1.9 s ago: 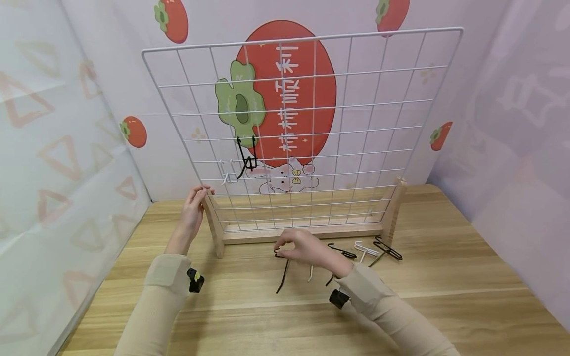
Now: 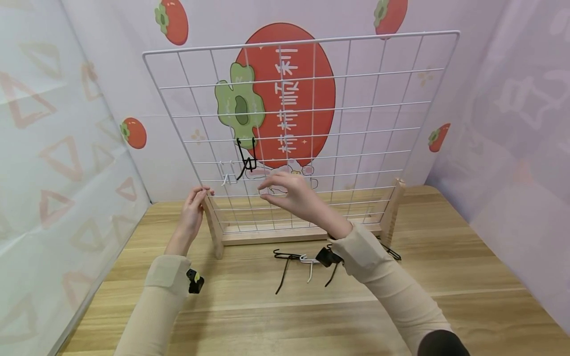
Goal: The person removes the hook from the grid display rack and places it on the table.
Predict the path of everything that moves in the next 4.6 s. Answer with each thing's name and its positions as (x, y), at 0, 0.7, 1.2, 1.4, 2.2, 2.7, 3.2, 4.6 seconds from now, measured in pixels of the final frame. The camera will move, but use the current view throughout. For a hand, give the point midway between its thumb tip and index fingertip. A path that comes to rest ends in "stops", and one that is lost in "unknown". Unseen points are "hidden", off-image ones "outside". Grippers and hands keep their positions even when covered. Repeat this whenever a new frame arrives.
black metal hook: (248, 162) (248, 162) (248, 162) (248, 162) (246, 161) (246, 158) (247, 153) (249, 174)
right hand: (260, 195) (250, 180) (242, 178) (240, 178) (238, 176) (238, 171) (238, 168) (244, 194)

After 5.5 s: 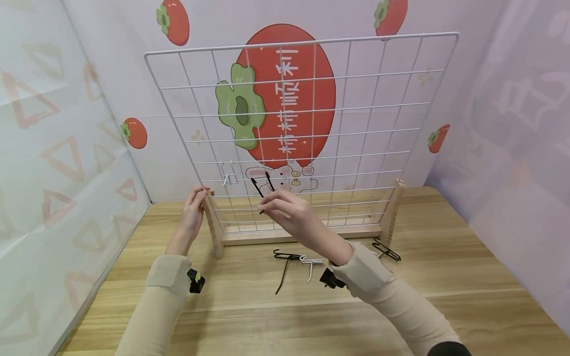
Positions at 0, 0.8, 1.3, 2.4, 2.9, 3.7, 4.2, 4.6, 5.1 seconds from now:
black metal hook: (266, 194) (286, 211) (302, 219) (332, 246) (343, 252) (350, 272) stops
right hand: (260, 213) (283, 232) (299, 239) (329, 264) (339, 273) (347, 288) (348, 290) (347, 292) (344, 295)

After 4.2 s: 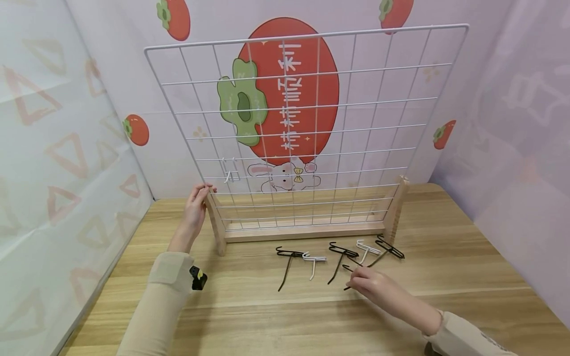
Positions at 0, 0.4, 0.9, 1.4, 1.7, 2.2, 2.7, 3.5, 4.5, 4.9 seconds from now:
black metal hook: (355, 272) (355, 272) (355, 272) (354, 273) (354, 274) (352, 274) (351, 286) (351, 286) hidden hidden
right hand: (351, 289) (350, 290) (347, 293) (345, 296) (346, 298) (342, 294) (334, 280) (309, 258) (272, 235) (262, 226)

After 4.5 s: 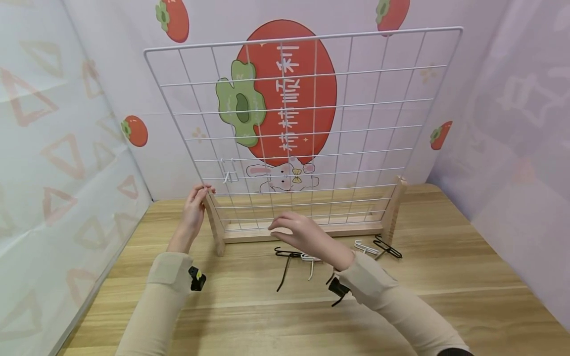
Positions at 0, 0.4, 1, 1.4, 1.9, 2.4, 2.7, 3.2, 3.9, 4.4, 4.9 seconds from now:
right hand: (270, 235) (261, 226) (247, 210) (237, 197) (226, 190) (222, 186) (222, 186) (222, 185) (222, 182) (221, 176) (219, 175)

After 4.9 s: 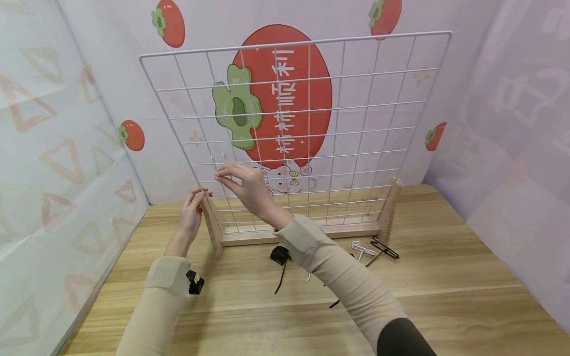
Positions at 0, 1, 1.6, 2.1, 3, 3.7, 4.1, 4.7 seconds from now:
white metal hook: (220, 167) (229, 188) (236, 208) (239, 226) (245, 245) (250, 256) (253, 262) (254, 267)
right hand: (215, 177) (226, 201) (233, 221) (237, 237) (244, 256) (248, 265) (250, 269) (251, 277)

